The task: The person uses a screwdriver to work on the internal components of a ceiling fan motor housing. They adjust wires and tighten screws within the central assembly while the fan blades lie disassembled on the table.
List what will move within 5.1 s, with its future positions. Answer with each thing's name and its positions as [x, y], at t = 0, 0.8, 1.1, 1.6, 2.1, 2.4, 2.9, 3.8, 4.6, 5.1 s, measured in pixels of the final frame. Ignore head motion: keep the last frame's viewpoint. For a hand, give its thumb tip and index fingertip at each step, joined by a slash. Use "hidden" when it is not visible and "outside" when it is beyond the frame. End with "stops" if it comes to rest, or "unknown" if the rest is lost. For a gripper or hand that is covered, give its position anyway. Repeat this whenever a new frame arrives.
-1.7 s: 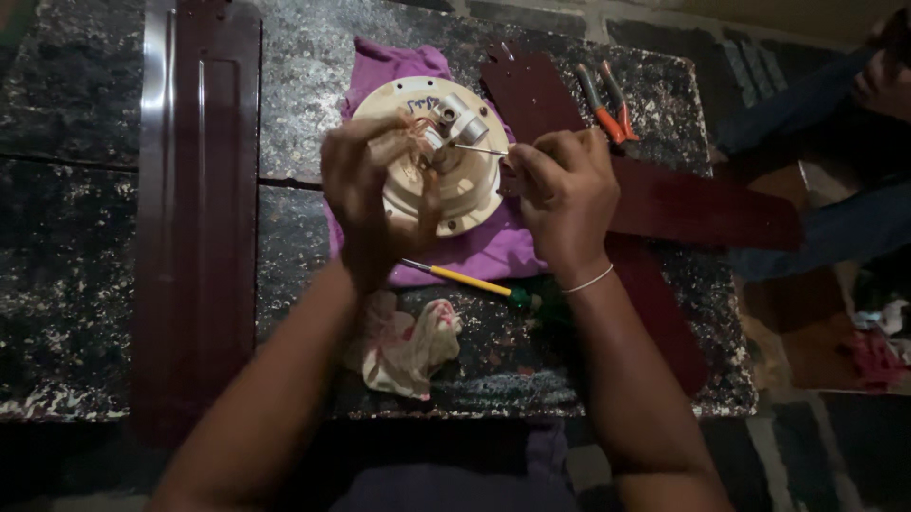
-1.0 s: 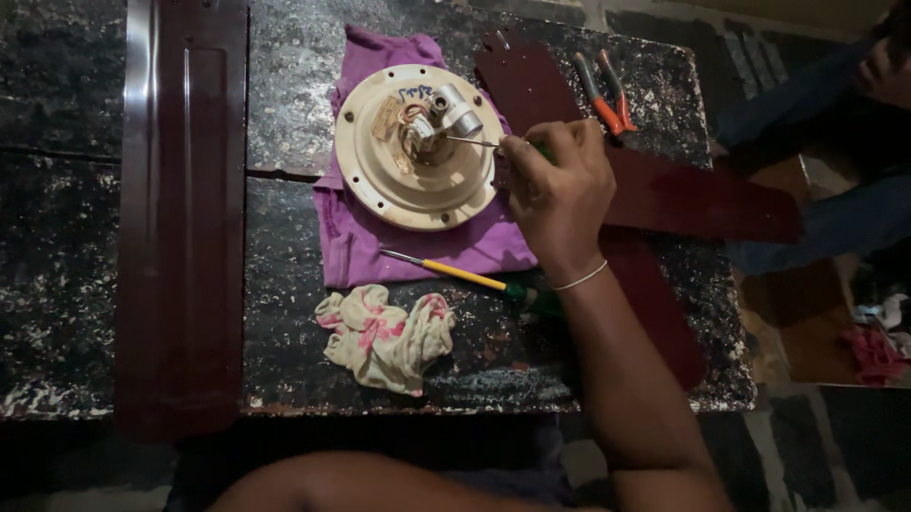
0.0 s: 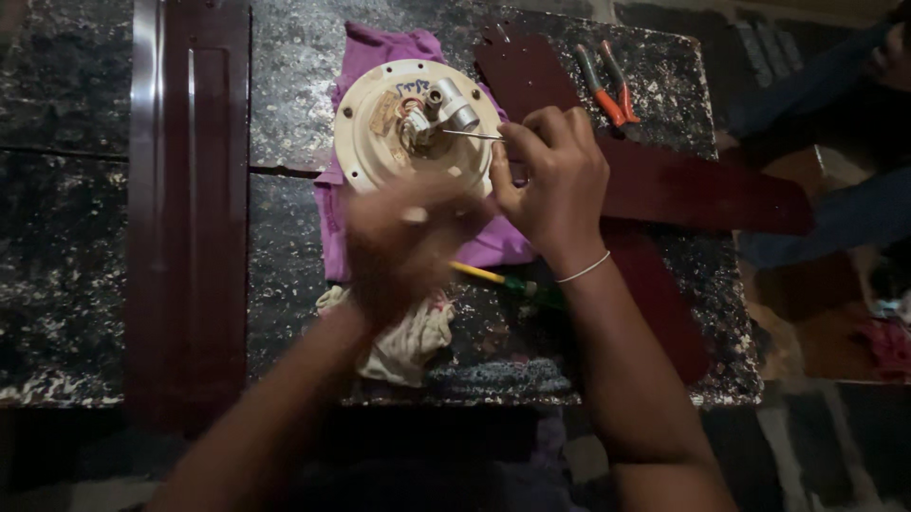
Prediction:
green-handled screwdriver: [504, 139] [498, 145] [498, 149] [500, 149] [501, 149] [499, 149] [499, 150] [498, 151] [495, 150] [497, 159]
left hand: [467, 203]/[473, 215] [414, 153]/[413, 116] [418, 151]/[412, 119] [419, 147]/[408, 120] stops
right hand: [500, 148]/[505, 132] [498, 156]/[501, 146] [499, 158]/[504, 150] [502, 159]/[507, 149] [503, 158]/[506, 149] [503, 155]/[505, 149] [503, 156]/[504, 151] [502, 157]/[504, 149] [500, 157]/[500, 149] [498, 161]/[510, 154]

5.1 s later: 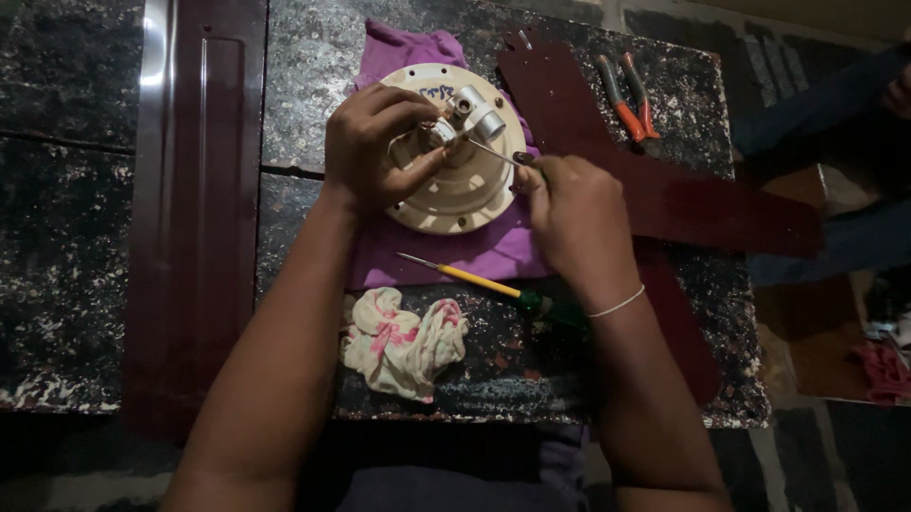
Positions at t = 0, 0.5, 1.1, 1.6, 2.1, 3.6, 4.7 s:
right hand: [525, 169]/[537, 163] [531, 167]/[528, 157] [522, 176]/[525, 161] [513, 172]/[520, 167] [515, 177]/[512, 167] [511, 172]/[518, 168] [519, 173]/[514, 150]

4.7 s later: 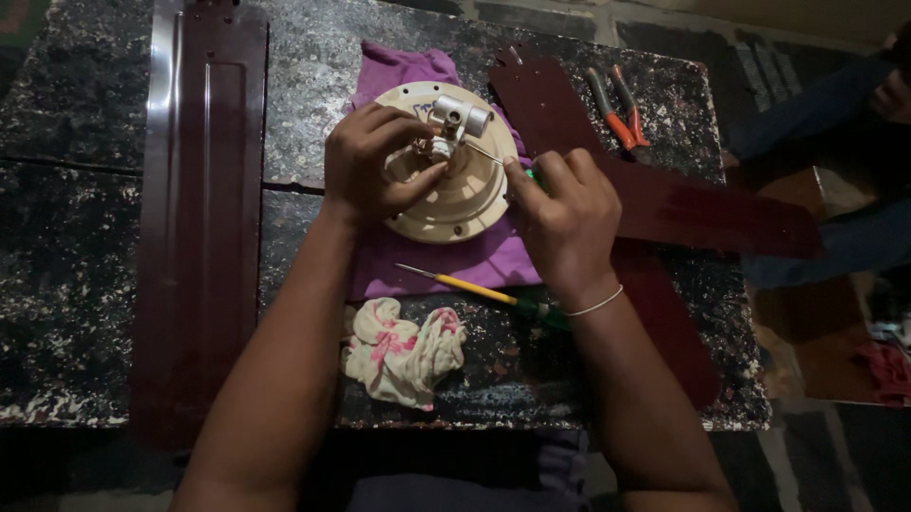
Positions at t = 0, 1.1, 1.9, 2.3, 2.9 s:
right hand: [512, 182]/[507, 159] [510, 187]/[507, 180] [502, 181]/[516, 172] [472, 191]/[463, 187] [461, 229]/[471, 218]

